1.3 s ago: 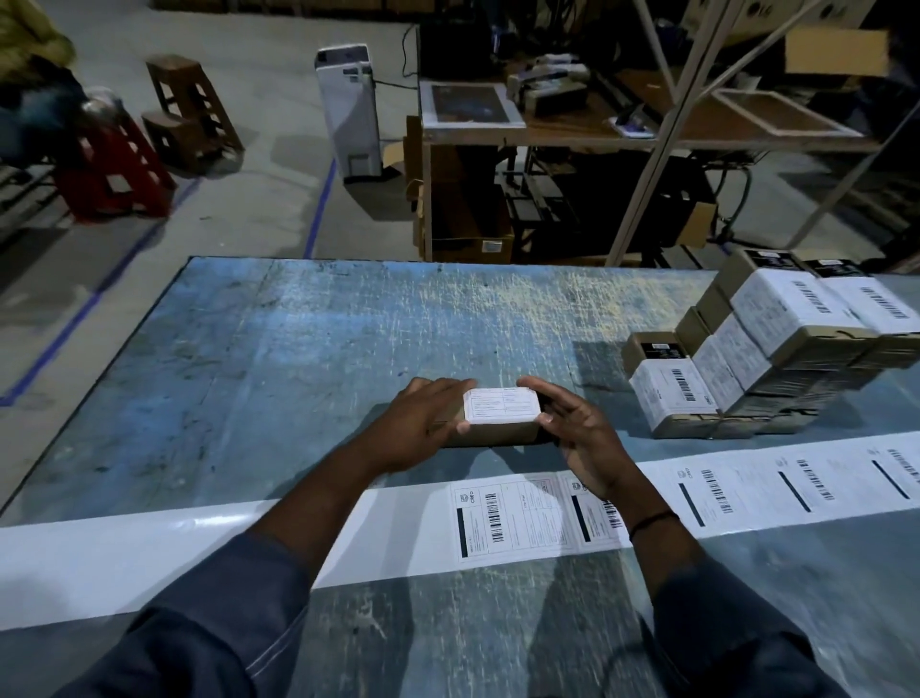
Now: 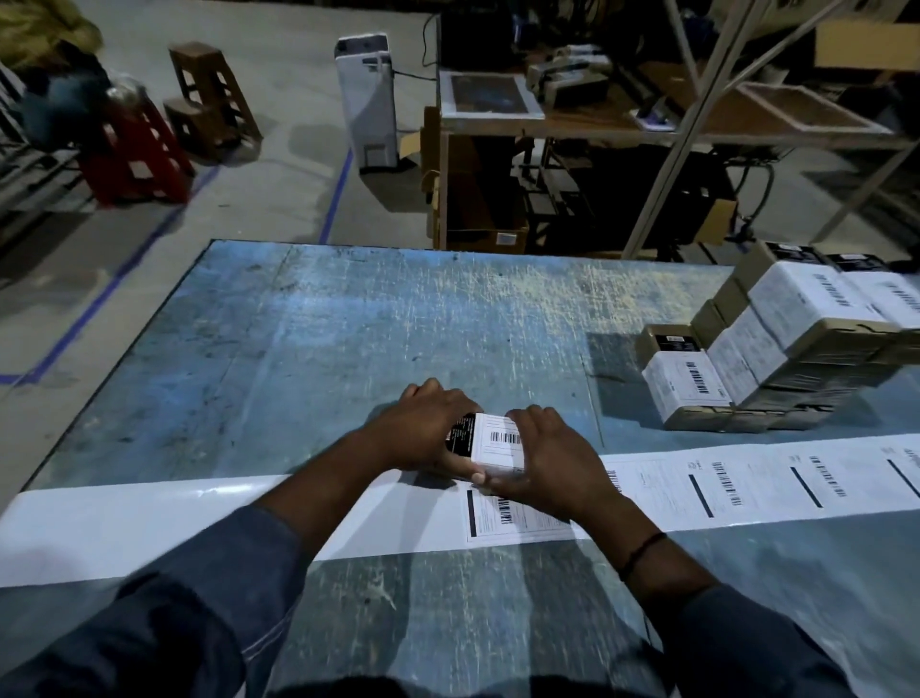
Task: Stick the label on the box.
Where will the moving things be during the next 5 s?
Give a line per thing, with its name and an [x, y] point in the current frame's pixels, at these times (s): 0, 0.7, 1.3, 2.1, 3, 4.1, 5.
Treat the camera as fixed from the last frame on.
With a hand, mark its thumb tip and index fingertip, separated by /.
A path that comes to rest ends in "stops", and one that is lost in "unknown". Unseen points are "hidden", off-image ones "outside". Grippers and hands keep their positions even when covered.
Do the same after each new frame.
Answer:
small cardboard box with white label: [486, 442] [501, 450] [489, 445] [443, 449] [486, 449] [707, 341] [716, 356]
left hand: [487, 475]/[482, 421] [477, 476]/[482, 409] [460, 461]/[472, 436] [411, 455]/[407, 429] [454, 486]/[475, 453] [658, 375]/[679, 338] [717, 347]/[697, 368]
right hand: [481, 485]/[508, 421] [513, 497]/[518, 427] [513, 484]/[551, 437] [427, 496]/[486, 454] [475, 489]/[513, 440] [696, 388]/[713, 368] [891, 402]/[870, 427]

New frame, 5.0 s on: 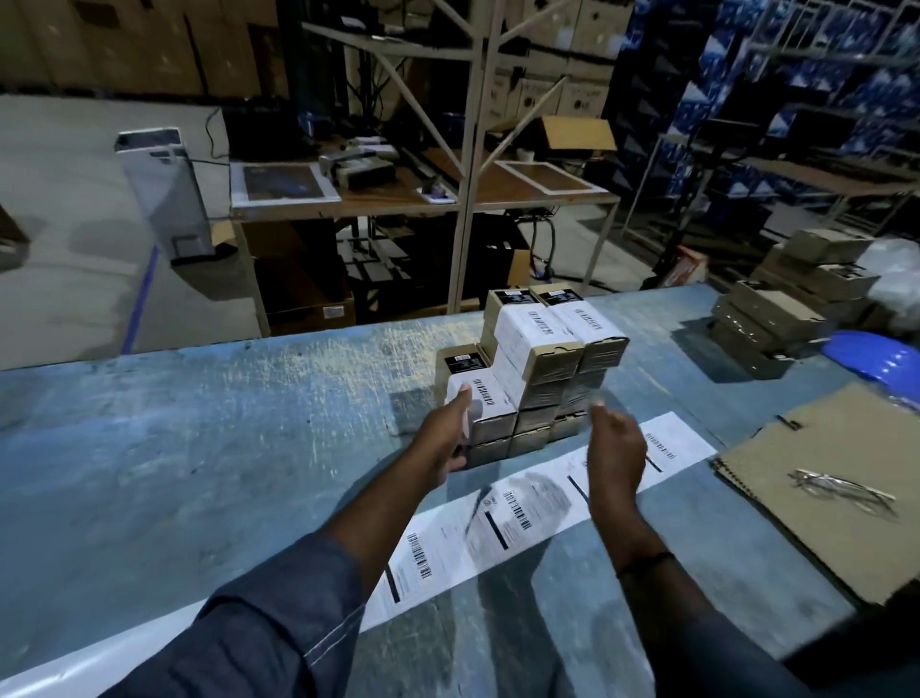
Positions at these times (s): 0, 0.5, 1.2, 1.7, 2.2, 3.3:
small cardboard box with white label: [477, 393] [487, 393] [485, 383] [470, 395] [402, 456] [475, 397]
stack of labelled cardboard boxes: [546, 368] [540, 367] [529, 367] [517, 380] [462, 422] [526, 378]
left hand: [470, 386]/[471, 406] [490, 341]/[474, 360] [498, 343]/[498, 350] [492, 357]/[488, 375] [427, 419]/[424, 433] [488, 366]/[475, 373]
right hand: [592, 401]/[587, 424] [610, 327]/[569, 349] [581, 351]/[556, 352] [588, 352]/[551, 360] [550, 400]/[504, 401] [581, 350]/[551, 369]

